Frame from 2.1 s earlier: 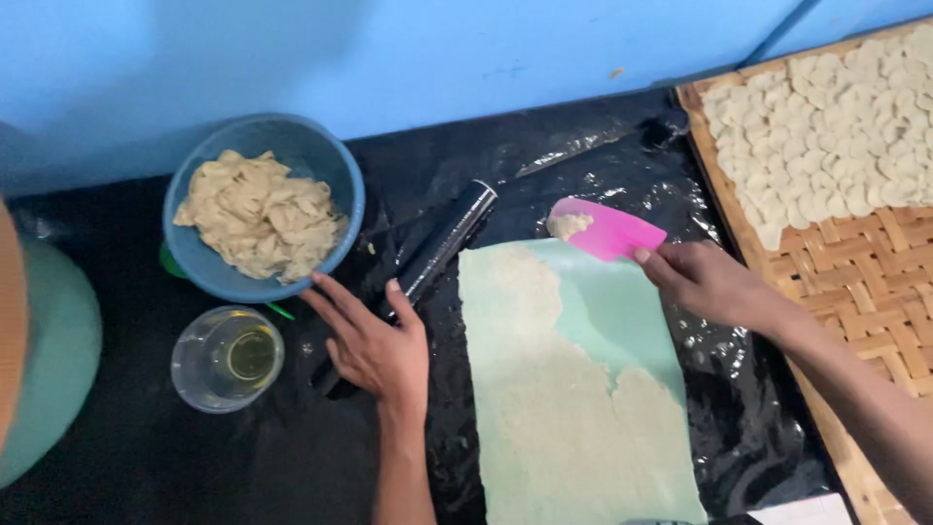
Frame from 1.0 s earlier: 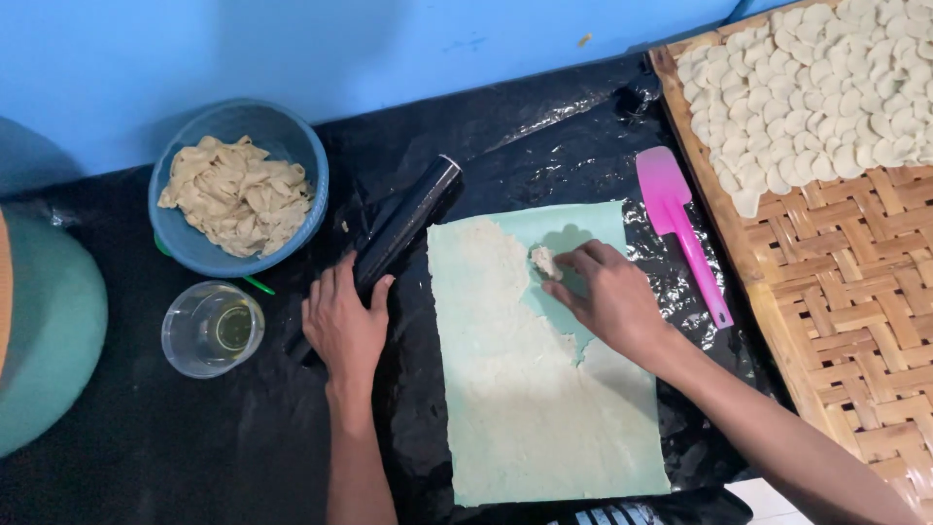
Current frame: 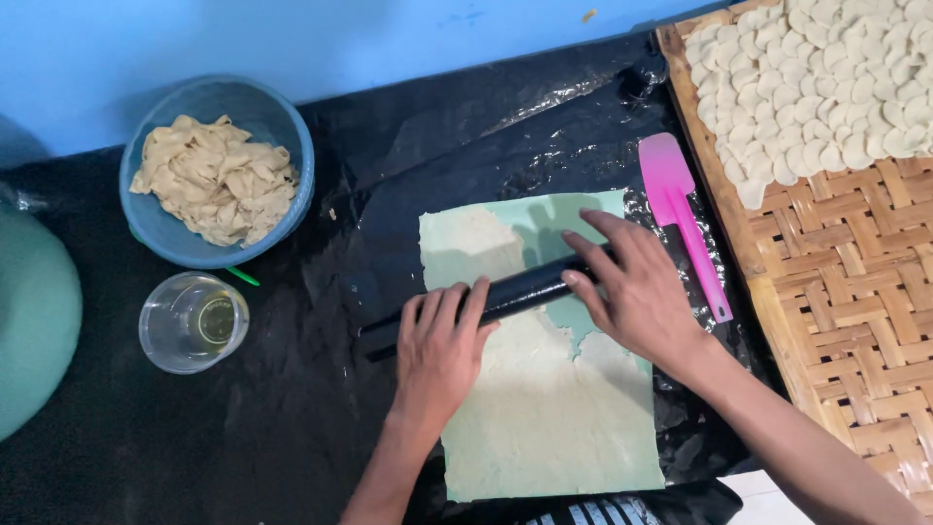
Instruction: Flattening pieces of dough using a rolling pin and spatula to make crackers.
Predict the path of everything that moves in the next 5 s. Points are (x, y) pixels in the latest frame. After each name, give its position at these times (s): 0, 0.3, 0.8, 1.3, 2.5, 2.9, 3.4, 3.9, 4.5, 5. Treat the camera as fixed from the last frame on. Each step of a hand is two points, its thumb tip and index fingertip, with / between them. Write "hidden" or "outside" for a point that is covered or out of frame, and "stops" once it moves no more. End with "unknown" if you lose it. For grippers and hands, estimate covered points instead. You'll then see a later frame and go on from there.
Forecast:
black rolling pin: (493, 299) (502, 304) (518, 334) (499, 305) (483, 256) (475, 248) (492, 282) (504, 300) (478, 242) (467, 223)
left hand: (495, 326)/(483, 278) (501, 332)/(494, 281) (514, 393)/(513, 353) (504, 326)/(501, 286) (512, 287)/(489, 238) (501, 275)/(488, 234) (511, 297)/(481, 247) (529, 335)/(486, 285) (480, 195)/(441, 156) (490, 243)/(470, 200)
right hand: (571, 273)/(574, 233) (565, 291)/(572, 229) (616, 358)/(602, 315) (574, 308)/(573, 270) (529, 190)/(540, 180) (549, 210)/(549, 185) (553, 263)/(552, 210) (565, 300)/(569, 244) (510, 165)/(506, 124) (515, 88)/(515, 77)

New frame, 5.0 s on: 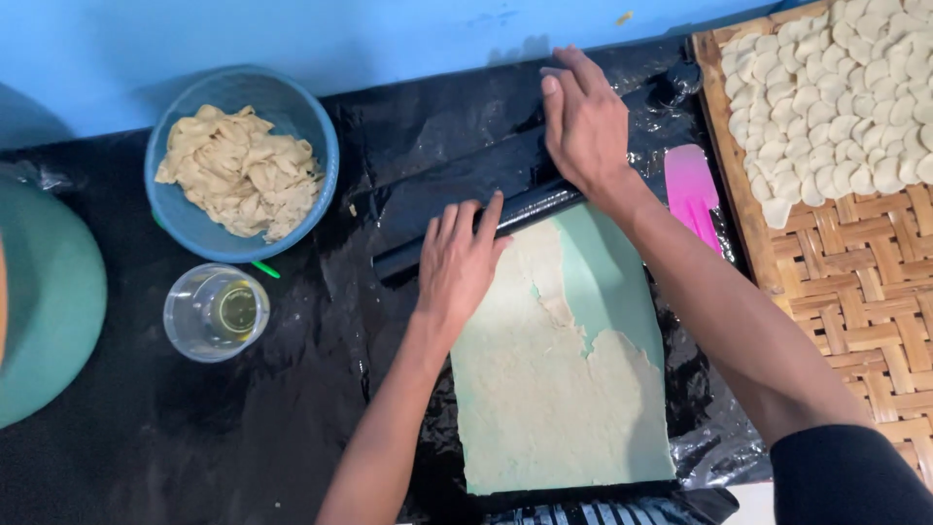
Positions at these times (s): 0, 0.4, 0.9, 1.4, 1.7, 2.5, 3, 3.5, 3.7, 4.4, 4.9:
black rolling pin: (493, 222) (519, 303) (506, 258) (508, 266) (509, 268) (509, 263) (499, 245) (506, 255) (501, 228) (497, 211) (496, 175)
left hand: (514, 242)/(497, 198) (532, 325)/(525, 282) (523, 229)/(487, 191) (530, 246)/(492, 204) (534, 254)/(490, 210) (540, 269)/(499, 219) (533, 250)/(497, 204) (538, 269)/(506, 222) (533, 214)/(497, 174) (533, 178)/(491, 134) (492, 201)/(486, 156)
right hand: (552, 85)/(552, 73) (576, 267)/(576, 230) (549, 195)/(559, 135) (564, 230)/(573, 176) (561, 243)/(570, 188) (558, 254)/(570, 194) (559, 228)/(566, 179) (560, 247)/(574, 193) (552, 201)/(564, 145) (543, 166)/(549, 114) (544, 93)/(554, 69)

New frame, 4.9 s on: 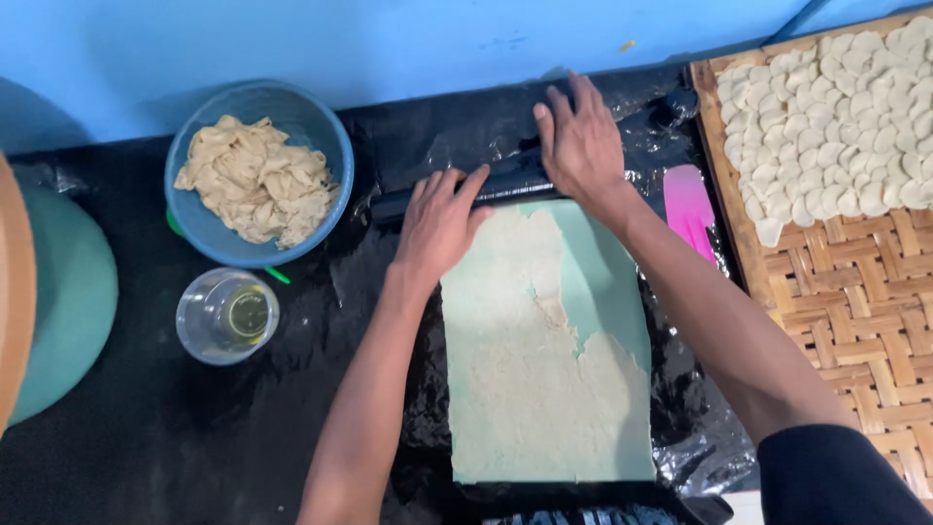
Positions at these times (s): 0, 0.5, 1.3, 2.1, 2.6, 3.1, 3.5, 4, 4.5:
black rolling pin: (493, 187) (509, 276) (531, 340) (540, 347) (560, 391) (556, 360) (556, 387) (557, 374) (553, 325)
left hand: (489, 212)/(484, 168) (524, 289)/(497, 261) (547, 380)/(514, 328) (542, 352)/(499, 303) (556, 453)/(532, 399) (558, 363)/(513, 308) (558, 413)/(521, 362) (564, 383)/(516, 330) (551, 277)/(500, 225)
right hand: (540, 109)/(551, 86) (557, 214)/(569, 184) (603, 352)/(605, 301) (574, 315)/(586, 258) (613, 420)/(623, 364) (588, 349)/(598, 293) (602, 404)/(612, 347) (593, 382)/(608, 322) (576, 275)/(588, 217)

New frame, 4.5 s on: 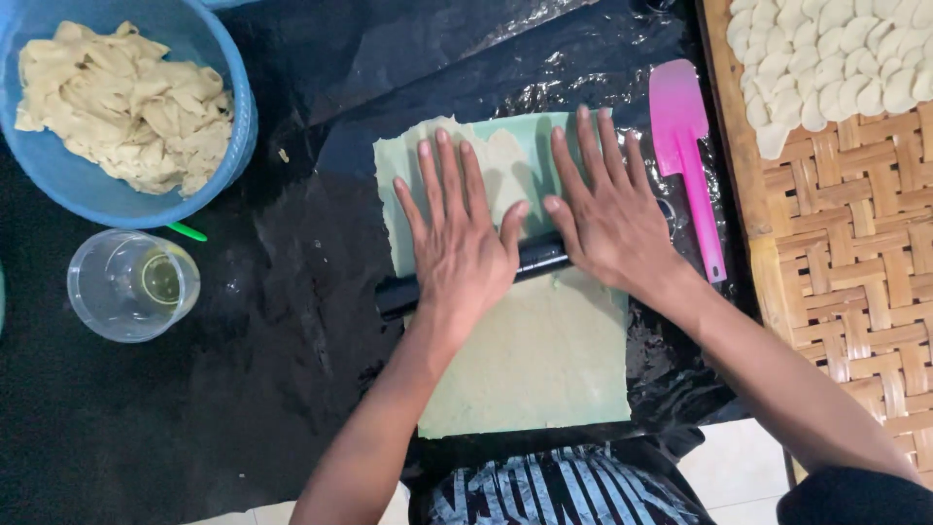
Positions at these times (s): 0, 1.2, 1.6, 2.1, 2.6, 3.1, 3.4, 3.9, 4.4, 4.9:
black rolling pin: (525, 260) (534, 288) (556, 316) (534, 307) (511, 217) (453, 207) (327, 216) (314, 215) stops
pink spatula: (688, 162) (688, 162) (688, 162) (688, 162) (688, 162) (699, 168) (691, 157) (450, 125) (275, 61) (296, 80)
left hand: (521, 204)/(460, 144) (559, 362)/(518, 310) (545, 377)/(520, 331) (513, 343)/(487, 288) (482, 186)/(432, 143) (465, 249)/(418, 208) (340, 233)/(293, 227) (275, 211)/(158, 223) (272, 212)/(152, 222) (265, 212)/(158, 215)
right hand: (549, 200)/(563, 130) (575, 273)/(583, 213) (626, 319)/(625, 274) (598, 306)/(599, 256) (544, 135)/(550, 76) (678, 176)/(708, 144) (690, 200)/(719, 170) (444, 163)/(424, 122) (230, 75)/(213, 75) (224, 108)/(259, 102)

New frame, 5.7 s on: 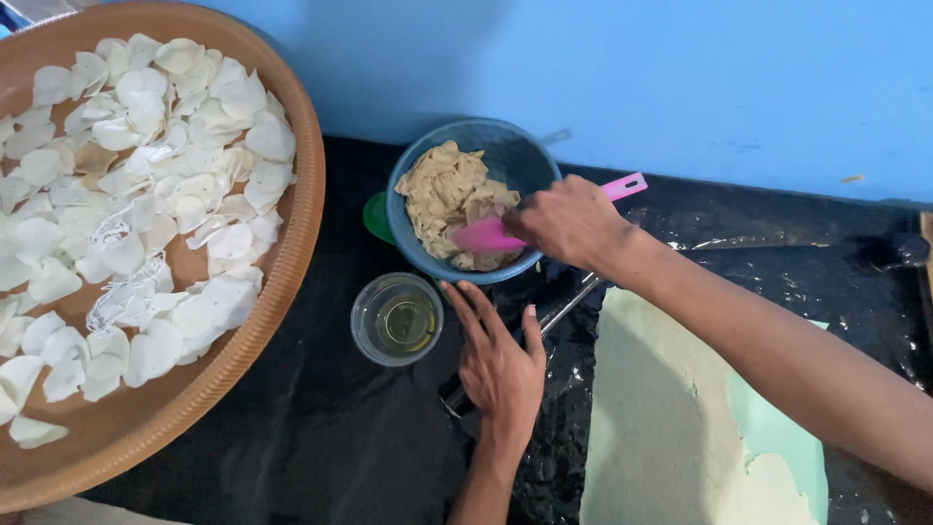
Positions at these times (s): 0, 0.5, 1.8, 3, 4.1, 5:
pink spatula: (539, 216) (537, 228) (514, 231) (730, 311) (902, 482) (795, 441)
small dough lump: hidden (458, 263) (435, 247) (642, 295) (872, 416) (696, 409)
small dough scrap: hidden hidden hidden (628, 271) (833, 393) (833, 393)
left hand: (525, 306)/(459, 282) (526, 307)/(459, 282) (527, 308)/(462, 281) (530, 312)/(463, 281) (514, 328)/(453, 301) (543, 354)/(491, 316)
right hand: (517, 230)/(523, 229) (510, 231)/(514, 228) (490, 236)/(503, 236) (718, 297)/(750, 341) (916, 489)/(903, 471) (798, 467)/(803, 418)

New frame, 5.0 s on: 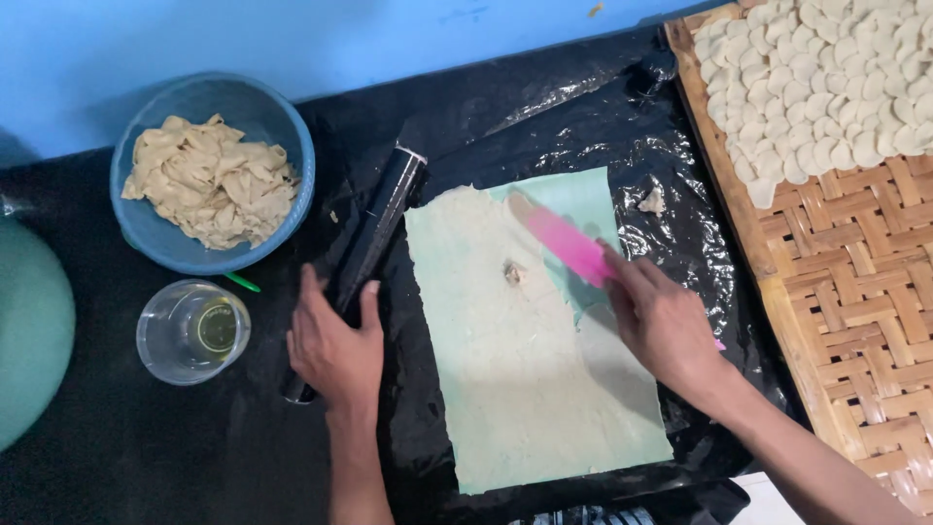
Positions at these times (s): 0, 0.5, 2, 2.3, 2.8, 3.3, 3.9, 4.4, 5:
black rolling pin: (357, 271) (386, 293) (446, 300) (445, 309) (453, 349) (456, 332) (453, 313) (451, 291) (451, 329)
pink spatula: (601, 267) (642, 279) stops
green mat with flattened dough: (535, 330) (535, 330) (535, 330) (535, 330) (535, 330) (511, 342) (509, 325) (509, 323) (505, 334)
left hand: (362, 282)/(287, 266) (394, 326)/(352, 294) (443, 326)/(443, 273) (427, 338)/(442, 291) (433, 372)/(450, 330) (466, 346)/(433, 292) (468, 310)/(420, 258) (461, 266)/(412, 219) (453, 348)/(447, 305)
right hand: (610, 288)/(601, 243) (577, 238)/(562, 201) (512, 252)/(509, 200) (516, 291)/(524, 225) (546, 350)/(543, 299) (530, 321)/(529, 264) (517, 301)/(529, 238) (503, 251)/(508, 192) (522, 327)/(519, 272)

